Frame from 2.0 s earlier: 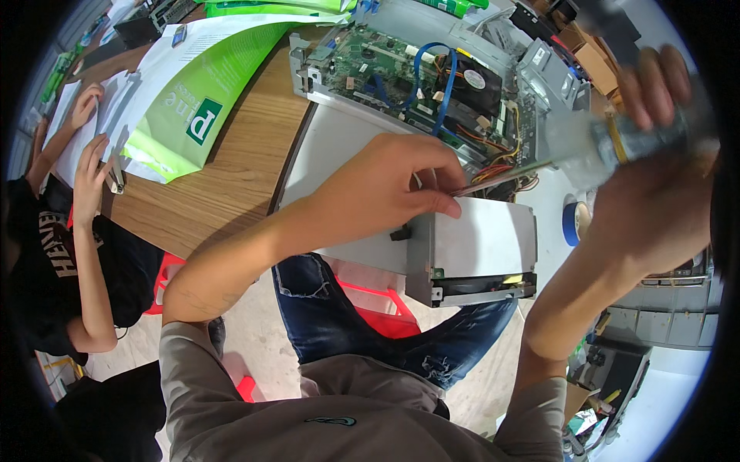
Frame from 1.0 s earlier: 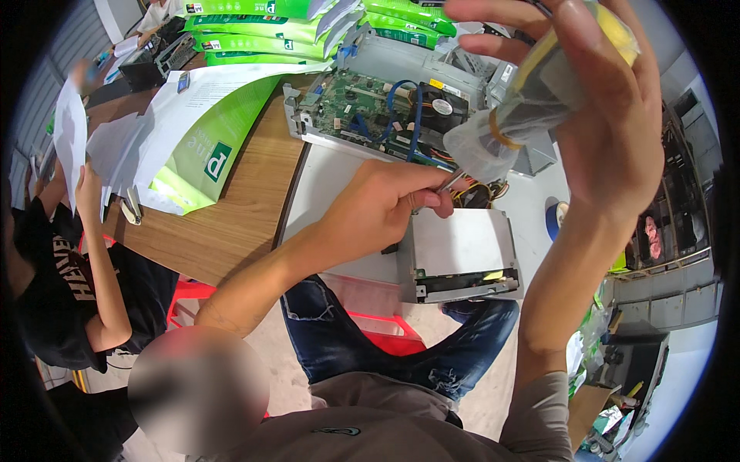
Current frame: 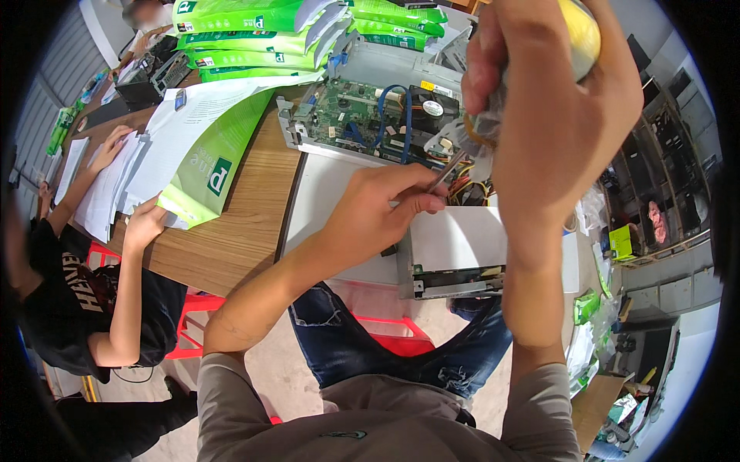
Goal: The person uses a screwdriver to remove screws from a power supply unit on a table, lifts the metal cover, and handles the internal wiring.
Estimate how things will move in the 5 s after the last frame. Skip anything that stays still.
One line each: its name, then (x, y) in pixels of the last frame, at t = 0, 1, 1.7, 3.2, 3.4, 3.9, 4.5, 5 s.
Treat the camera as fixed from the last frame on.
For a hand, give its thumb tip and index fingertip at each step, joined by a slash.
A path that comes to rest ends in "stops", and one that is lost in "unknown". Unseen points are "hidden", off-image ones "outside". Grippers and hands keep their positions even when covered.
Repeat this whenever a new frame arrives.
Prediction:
plastic-wrapped yellow and black screwdriver: (480, 127) (473, 105) (482, 142) (467, 124) (488, 124) (488, 110) (470, 141) (671, 220)
left hand: (431, 192)/(434, 190) (431, 201)/(429, 178) (426, 198)/(439, 199) (433, 192)/(440, 198) (438, 198)/(444, 195) (428, 204)/(439, 203) (423, 202)/(430, 198) (445, 238)/(436, 184)
right hand: outside outside outside outside/(454, 26) (491, 4)/(472, 21) outside outside unknown

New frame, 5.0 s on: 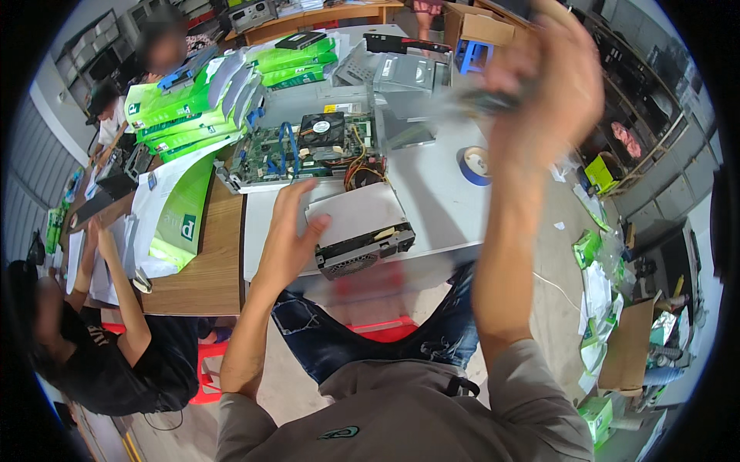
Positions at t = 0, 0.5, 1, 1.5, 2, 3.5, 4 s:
plastic-wrapped yellow and black screwdriver: (480, 102) (475, 217) (474, 252) (479, 244) (468, 222) (453, 202) (450, 201)
power supply unit with wire bundle: (358, 229) (367, 221) (371, 247) (383, 225) (333, 215) (346, 209) (351, 219)
left hand: (332, 217)/(318, 182) (382, 262)/(379, 185) (368, 297)/(376, 213) (378, 275)/(369, 214) (317, 260)/(300, 212) (295, 244)/(287, 228) (298, 206)/(299, 209)
right hand: (536, 23)/(514, 27) (515, 228)/(518, 219) (516, 259)/(511, 252) (518, 263)/(516, 259) (495, 250)/(504, 244) (466, 215)/(475, 213) (470, 216)/(478, 212)

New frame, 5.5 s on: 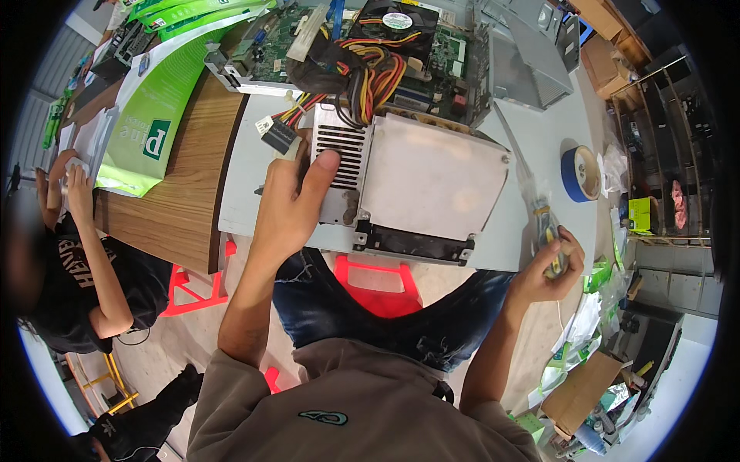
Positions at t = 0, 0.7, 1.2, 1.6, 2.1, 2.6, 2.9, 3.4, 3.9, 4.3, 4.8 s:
power supply unit with wire bundle: (407, 185) (419, 212) (413, 214) (426, 213) (411, 209) (415, 200) (420, 201) (424, 195) (427, 194) (420, 184) (407, 177)
left hand: (332, 150)/(332, 143) (349, 196)/(328, 145) (359, 217)/(334, 163) (352, 224)/(332, 182) (368, 239)/(342, 177) (374, 236)/(335, 167) (356, 216)/(325, 164) (340, 228)/(323, 173) (362, 235)/(341, 173) (346, 227)/(349, 205) (349, 221)/(349, 194)
right hand: (559, 241)/(561, 242) (559, 240)/(563, 240) (540, 232)/(561, 219) (424, 318)/(458, 339) (421, 283)/(439, 300) (412, 289)/(421, 291) (408, 294)/(415, 288) (423, 260)/(423, 277) (464, 260)/(539, 244) (450, 240)/(522, 188) (535, 218)/(568, 170)

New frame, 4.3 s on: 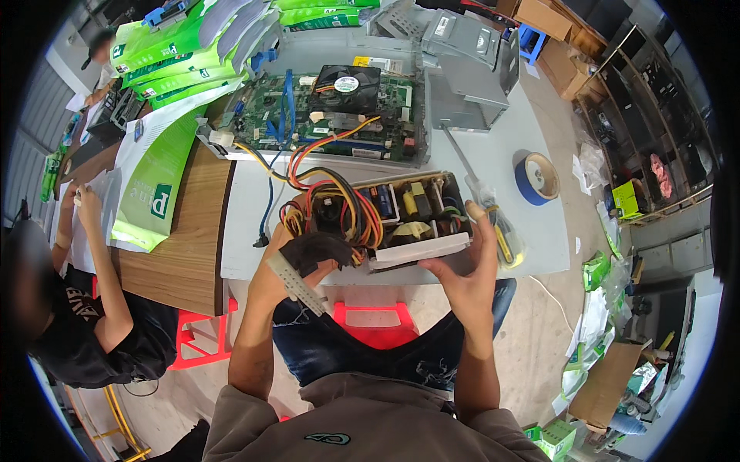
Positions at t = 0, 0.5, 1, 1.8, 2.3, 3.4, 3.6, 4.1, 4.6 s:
power supply unit with wire bundle: (387, 219) (376, 216) (389, 217) (386, 218) (368, 232) (331, 242) (333, 244) (335, 246) (318, 245)
grey metal power supply cover: (466, 92) (466, 92) (466, 91) (533, 164) (495, 234) (427, 267) (423, 270) (442, 273) (455, 267)
left hand: (329, 266)/(329, 247) (332, 261)/(329, 238) (353, 252)/(335, 234) (348, 258)/(336, 209) (328, 243)/(306, 205) (296, 282)/(306, 265) (295, 285)/(310, 269) (289, 288)/(300, 269) (266, 292)/(278, 263)
right hand: (418, 261)/(471, 204) (480, 225)/(508, 177) (497, 106)/(503, 72) (579, 190)/(606, 167) (534, 263)/(561, 247) (447, 332)/(484, 279) (434, 340)/(483, 282) (476, 300)/(499, 262) (490, 292)/(516, 247)

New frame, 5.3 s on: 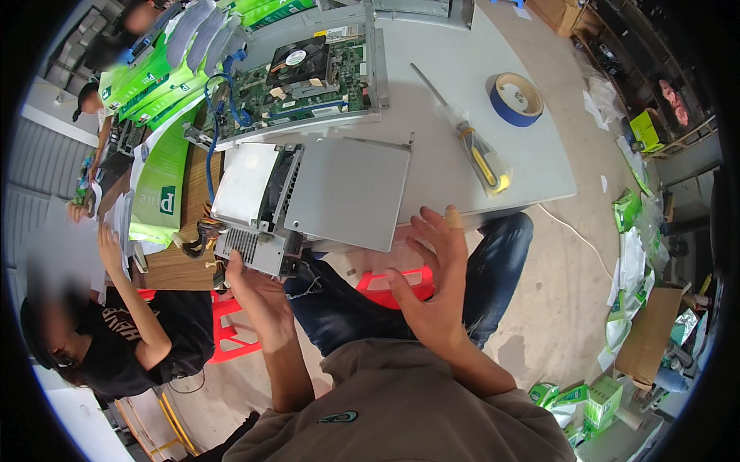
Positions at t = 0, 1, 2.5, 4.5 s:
power supply unit with wire bundle: (259, 206) (262, 221) (198, 222) (269, 188)
grey metal power supply cover: (349, 192) (407, 186) (372, 174) (365, 162)
left hand: (232, 254)/(244, 231) (195, 257)/(211, 232) (201, 288)/(208, 241) (223, 187)/(253, 179)
right hand: (392, 271)/(449, 206) (460, 199)/(469, 146) (434, 208)/(441, 162) (405, 199)/(377, 143)

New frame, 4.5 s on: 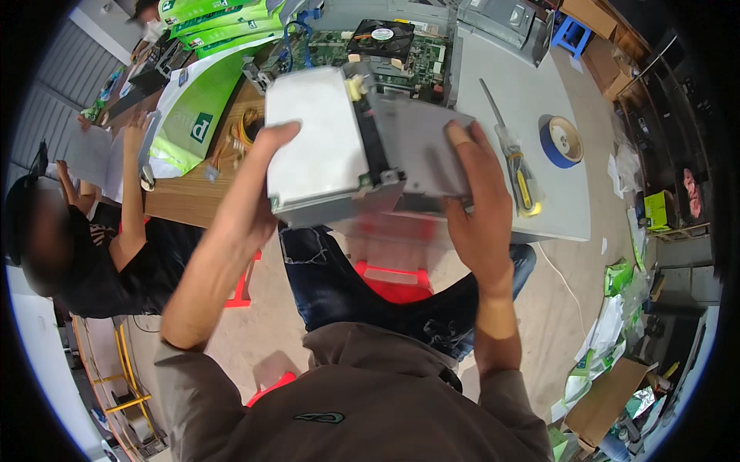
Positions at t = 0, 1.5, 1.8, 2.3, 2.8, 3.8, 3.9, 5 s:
power supply unit with wire bundle: (330, 144) (379, 164) (386, 152) (376, 153) (375, 163) (369, 167) (370, 165) (374, 104)
grey metal power supply cover: (428, 150) (391, 208) (392, 203) (385, 202) (412, 200) (428, 182) (428, 181) (405, 180)
left hand: (292, 126)/(308, 132) (454, 70)/(367, 109) (464, 83)/(379, 100) (454, 86)/(365, 91) (445, 100)/(353, 133) (429, 114)/(366, 131) (431, 113)/(367, 130) (425, 61)/(353, 56)
right hand: (449, 195)/(448, 136) (413, 209)/(460, 154) (417, 206)/(455, 160) (412, 208)/(448, 169) (414, 208)/(443, 172) (415, 208)/(436, 173) (416, 207)/(438, 173) (417, 199)/(439, 179)

